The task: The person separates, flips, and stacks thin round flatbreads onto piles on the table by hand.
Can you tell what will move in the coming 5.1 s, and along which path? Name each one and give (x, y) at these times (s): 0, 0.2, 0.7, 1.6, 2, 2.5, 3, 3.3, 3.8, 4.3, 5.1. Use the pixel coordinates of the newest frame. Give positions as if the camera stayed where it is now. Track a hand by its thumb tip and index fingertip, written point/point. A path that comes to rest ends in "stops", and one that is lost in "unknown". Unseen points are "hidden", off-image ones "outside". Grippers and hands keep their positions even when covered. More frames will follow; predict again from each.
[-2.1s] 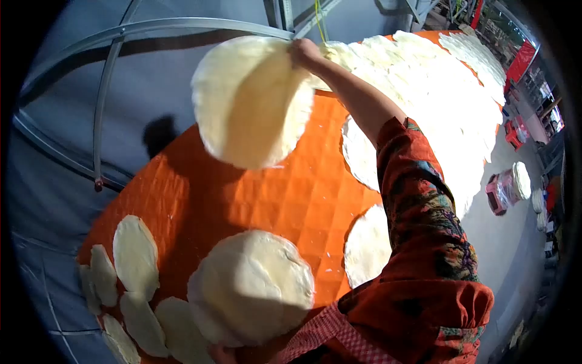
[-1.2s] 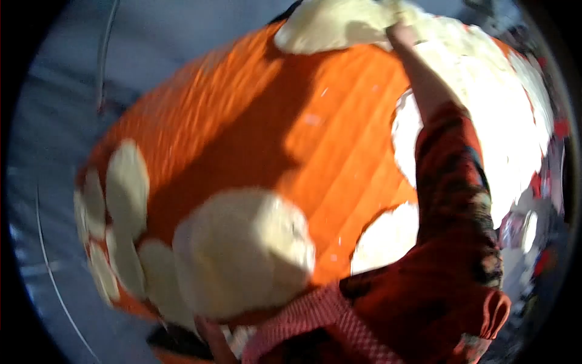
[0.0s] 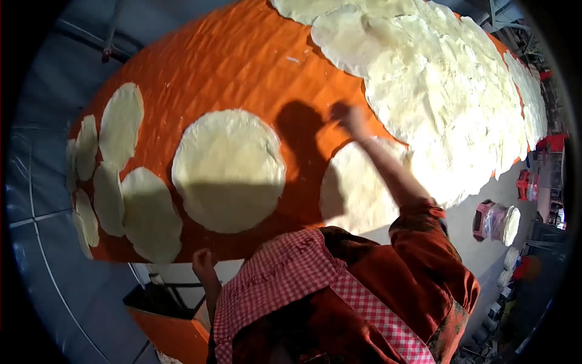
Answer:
thin round flatbread: (228, 170) (228, 172) (126, 195) (183, 179) (192, 177) (252, 143) (326, 18) (362, 39) (362, 39) (362, 39) (355, 27)
thin round flatbread: hidden hidden hidden hidden (199, 202) (190, 194) (182, 199) (182, 197) (170, 131) (337, 107) (337, 107)
left hand: (208, 252)/(209, 250) (201, 238)/(201, 235) (154, 221)/(167, 216) (157, 209)/(169, 200) (167, 208)/(170, 201) (151, 233)/(152, 226) (160, 241)/(162, 236) (159, 238)/(160, 237) (108, 208)/(111, 200) (212, 212)/(211, 211) (242, 169)/(240, 166)
right hand: (333, 113)/(333, 110) (275, 157)/(286, 148) (93, 186)/(85, 172) (170, 230)/(168, 210) (185, 201)/(187, 199) (283, 108)/(285, 111) (391, 10)/(392, 13) (303, 97)/(304, 93) (186, 127)/(181, 114) (400, 137)/(401, 136) (393, 11)/(396, 16)

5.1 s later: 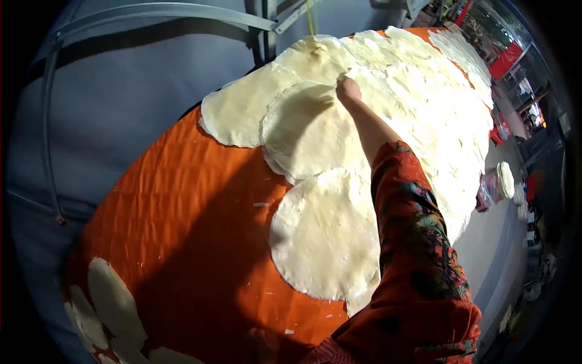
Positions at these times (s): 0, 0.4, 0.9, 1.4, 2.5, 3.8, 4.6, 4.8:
thin round flatbread: (311, 130) (297, 133) (297, 133) (297, 133) (297, 133) hidden hidden hidden
thin round flatbread: (115, 302) (115, 302) (115, 302) (109, 307) (161, 353) (129, 261) (209, 259) (209, 259)
left hand: (267, 331)/(263, 330) (274, 331)/(268, 327) (262, 350)/(259, 350) outside outside outside outside outside
right hand: (338, 80)/(341, 83) (338, 80)/(339, 76) (158, 321)/(159, 318) (92, 303)/(94, 296) outside (131, 236)/(135, 223) (211, 337)/(193, 329) outside

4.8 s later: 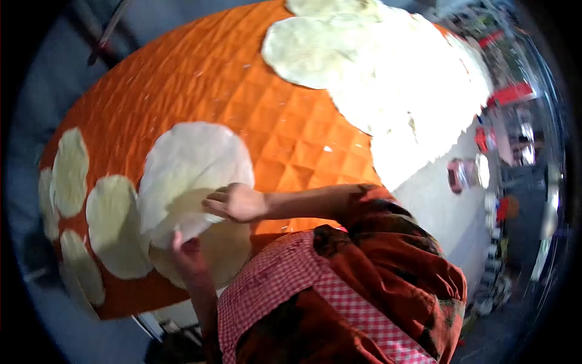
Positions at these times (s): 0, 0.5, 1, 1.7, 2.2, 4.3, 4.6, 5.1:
thin round flatbread: (195, 182) (307, 109) (299, 143) stops
thin round flatbread: (207, 255) (207, 255) (204, 248) (153, 321) (142, 287) (343, 142) (339, 167) (339, 167)
thin round flatbread: hidden hidden hidden hidden hidden (161, 254) (178, 261) (176, 211)
left hand: (174, 233)/(175, 225) (175, 272)/(179, 264) (214, 303)/(213, 300) (138, 307)/(142, 280) (138, 289)/(155, 267) (148, 298)/(149, 293) (154, 305)/(154, 297) (132, 306)/(138, 295)
right hand: (220, 204)/(204, 194) (364, 98)/(370, 91) (238, 217)/(241, 205) (91, 304)/(93, 288) (192, 298)/(172, 278) (404, 133)/(410, 128) (237, 289)/(221, 257) (182, 155)/(191, 139)

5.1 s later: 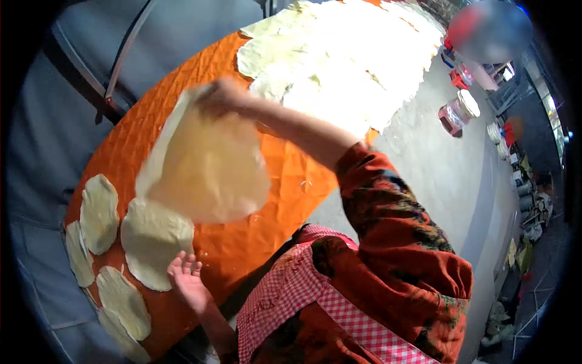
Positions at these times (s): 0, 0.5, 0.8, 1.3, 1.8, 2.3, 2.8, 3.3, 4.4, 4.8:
thin round flatbread: (207, 159) (271, 94) (257, 90) (257, 90) (257, 90) (257, 90) (257, 90) hidden hidden hidden
thin round flatbread: (156, 244) (156, 244) (156, 244) (154, 242) (138, 245) (146, 260) (159, 257) (201, 47) (199, 55) (199, 55)
thin round flatbread: hidden hidden hidden hidden hidden hidden (165, 271) (162, 275) (195, 82) (204, 84)
left hand: (173, 270)/(179, 260) (216, 245)/(214, 246) (216, 246)/(213, 246) (216, 246)/(211, 244) (131, 281)/(132, 264) (136, 284)/(141, 266) (164, 284)/(160, 277) (169, 295)/(162, 291) (157, 264)/(154, 266) (160, 265)/(158, 268)
right hand: (207, 109)/(211, 102) (291, 78)/(289, 79) (286, 50)/(284, 41) (168, 219)/(171, 218) (136, 277)/(131, 269) (147, 278)/(145, 272) (145, 237)/(146, 233) (231, 40)/(238, 44) (214, 74)/(215, 76) (212, 79)/(221, 75)

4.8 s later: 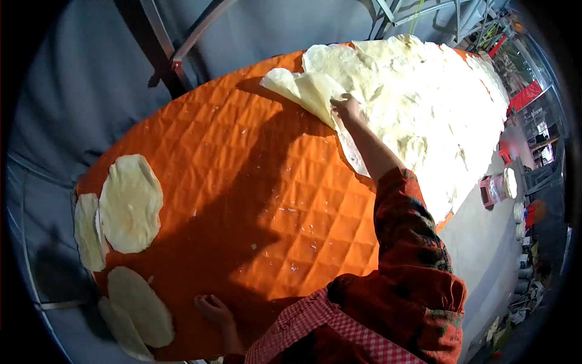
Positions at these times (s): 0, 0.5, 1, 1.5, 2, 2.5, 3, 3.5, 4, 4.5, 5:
thin round flatbread: (305, 93) (287, 86) (283, 104) stops
thin round flatbread: (131, 203) (131, 203) (131, 203) (131, 205) (112, 241) (199, 277) (205, 270) (212, 263) (226, 227) (321, 160) (321, 160)
thin round flatbread: hidden hidden hidden hidden hidden hidden hidden hidden (197, 278) (199, 289) (258, 267)
left hand: (210, 297)/(206, 298) (210, 297)/(205, 298) (209, 296)/(205, 297) (207, 300)/(202, 300) (162, 321)/(164, 306) (170, 324)/(175, 308) (175, 322)/(182, 304) (189, 311)/(189, 300) (178, 311)/(178, 304) (178, 328)/(179, 319) (164, 338)/(172, 328)
right hand: (331, 100)/(341, 98) (299, 81)/(298, 79) (333, 74)/(338, 66) (141, 202)/(147, 205) (96, 300)/(94, 289) (185, 327)/(187, 316) (192, 319)/(191, 308) (189, 326)/(190, 306) (240, 224)/(246, 222) (267, 304)/(256, 277) (326, 282)/(324, 273)

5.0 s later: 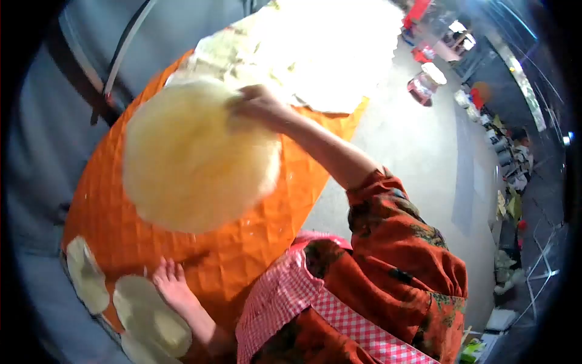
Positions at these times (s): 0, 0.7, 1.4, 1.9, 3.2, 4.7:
thin round flatbread: (200, 155) (285, 136) stops
thin round flatbread: (152, 315) (152, 315) (127, 320) (168, 308) (170, 299) (176, 280)
left hand: (155, 279)/(160, 267) (227, 332)/(228, 329) outside/(165, 363) (164, 350)/(164, 332) (173, 338)/(171, 330) (163, 347)/(165, 342)
right hand: (234, 112)/(233, 113) (210, 267)/(209, 267) (108, 333)/(105, 325) (182, 346)/(180, 340) (172, 343)/(170, 330) (194, 225)/(196, 225)

